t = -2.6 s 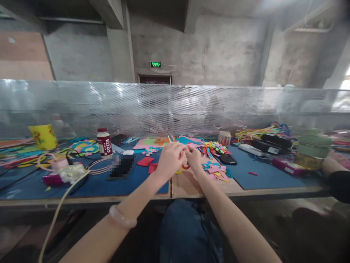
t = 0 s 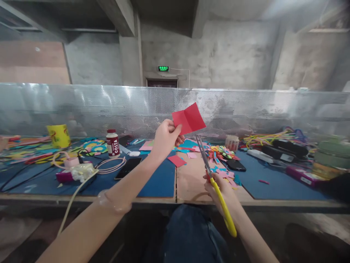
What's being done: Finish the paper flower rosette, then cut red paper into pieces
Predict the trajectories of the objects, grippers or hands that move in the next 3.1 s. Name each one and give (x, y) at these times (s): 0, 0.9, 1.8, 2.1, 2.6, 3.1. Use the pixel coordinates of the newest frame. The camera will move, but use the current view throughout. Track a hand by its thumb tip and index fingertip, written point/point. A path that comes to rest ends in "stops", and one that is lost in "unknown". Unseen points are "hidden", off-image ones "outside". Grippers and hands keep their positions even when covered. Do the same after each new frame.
scissors with red and yellow handles: (211, 179) (212, 176) (210, 174) (208, 172) stops
creased red paper sheet: (189, 119) (207, 139) (207, 139) (205, 139) (206, 139) (204, 137)
left hand: (183, 126)/(178, 129) (199, 144)/(192, 146) (198, 143)/(191, 145) (196, 143)/(190, 145) (195, 143)/(191, 145) (197, 140)/(196, 142)
right hand: (206, 185)/(203, 179) (203, 180)/(202, 177) (202, 180)/(200, 179) (201, 178)/(200, 180) (201, 176)/(200, 182) (199, 175)/(200, 182)

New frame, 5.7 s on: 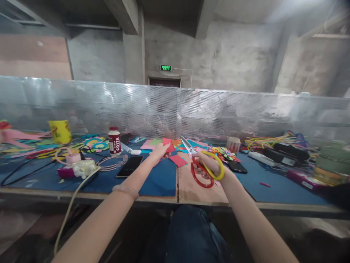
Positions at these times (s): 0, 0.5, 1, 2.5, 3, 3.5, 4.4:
scissors with red and yellow handles: (199, 160) (190, 156) (190, 159) (195, 159) stops
creased red paper sheet: (169, 145) (173, 156) (174, 157) (176, 156) (185, 155) stops
small red paper square: hidden (195, 170) (195, 170) (178, 162) (185, 156) stops
stack of red paper squares: (152, 162) (152, 162) (152, 162) (152, 162) (152, 162) (158, 157) (172, 157)
left hand: (171, 144)/(171, 152) (175, 157)/(174, 157) (176, 157)/(176, 158) (177, 155)/(180, 157) (161, 148)/(161, 147) (164, 154)/(163, 154) (178, 159)/(177, 152)
right hand: (192, 155)/(196, 168) (188, 154)/(190, 152) (189, 158)/(191, 155) (179, 158)/(180, 157) (187, 155)/(188, 160) (186, 155)/(186, 160) (185, 156)/(185, 157)

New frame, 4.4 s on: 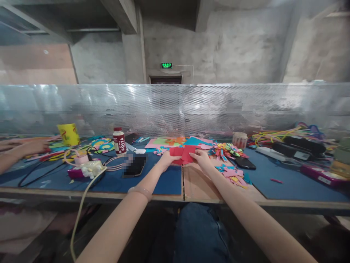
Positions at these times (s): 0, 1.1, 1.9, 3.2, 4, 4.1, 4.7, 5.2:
creased red paper sheet: (189, 153) (190, 153) (188, 154) hidden (157, 161) stops
stack of red paper squares: (176, 155) (179, 153) (179, 154) hidden (157, 161) stops
creased red paper sheet: (182, 159) (182, 159) (182, 159) (182, 159) (178, 156) (178, 155) (183, 149) (183, 150)
right hand: (189, 154)/(190, 154) (193, 151)/(194, 149) (191, 153)/(192, 149) (187, 160)/(185, 151) (178, 162)/(180, 159) (179, 159)/(180, 158) (186, 153)/(184, 143) (185, 152)/(185, 149)

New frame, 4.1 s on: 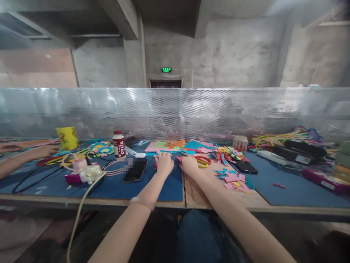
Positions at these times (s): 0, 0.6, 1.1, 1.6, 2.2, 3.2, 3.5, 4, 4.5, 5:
creased red paper sheet: (179, 159) (184, 153) (184, 153) (184, 158) (184, 157) (185, 160) (183, 158) (181, 157) (180, 154) (185, 156)
left hand: (171, 160)/(173, 157) (182, 161)/(180, 149) (180, 156)/(179, 150) (185, 158)/(183, 158) (183, 157)/(182, 157) (184, 159)/(182, 160) (181, 157)/(180, 158) (179, 155)/(178, 156) (180, 155)/(178, 158) (182, 158)/(178, 160)
right hand: (180, 163)/(180, 161) (187, 157)/(185, 147) (186, 156)/(186, 152) (184, 155)/(182, 154) (185, 154)/(183, 153) (186, 152)/(188, 156) (184, 155)/(187, 158) (184, 158)/(187, 162) (184, 155)/(187, 156) (186, 157)/(186, 159)

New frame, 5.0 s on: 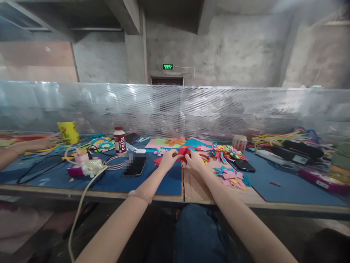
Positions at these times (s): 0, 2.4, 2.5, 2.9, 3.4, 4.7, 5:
scissors with red and yellow handles: (202, 158) hidden (187, 140) (199, 132) (197, 143) hidden (195, 149)
creased red paper sheet: (184, 153) (190, 155) (190, 158) (190, 173) (179, 111) (188, 126) (188, 126)
left hand: (182, 155)/(178, 157) (183, 152)/(184, 152) (185, 153)/(183, 153) (187, 160)/(185, 161) (170, 109)/(168, 111) (181, 126)/(178, 128) (181, 126)/(178, 128)

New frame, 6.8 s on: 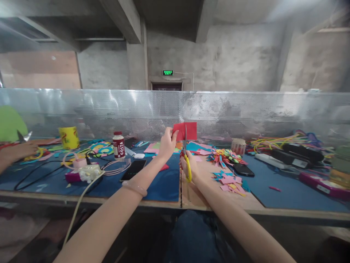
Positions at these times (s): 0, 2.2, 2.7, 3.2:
scissors with red and yellow handles: hidden hidden (187, 155) (190, 166)
creased red paper sheet: (185, 131) (183, 135) (174, 140) (176, 154)
left hand: (178, 131)/(175, 134) (178, 134)/(176, 138) (174, 138)/(173, 141) (175, 153)/(177, 153)

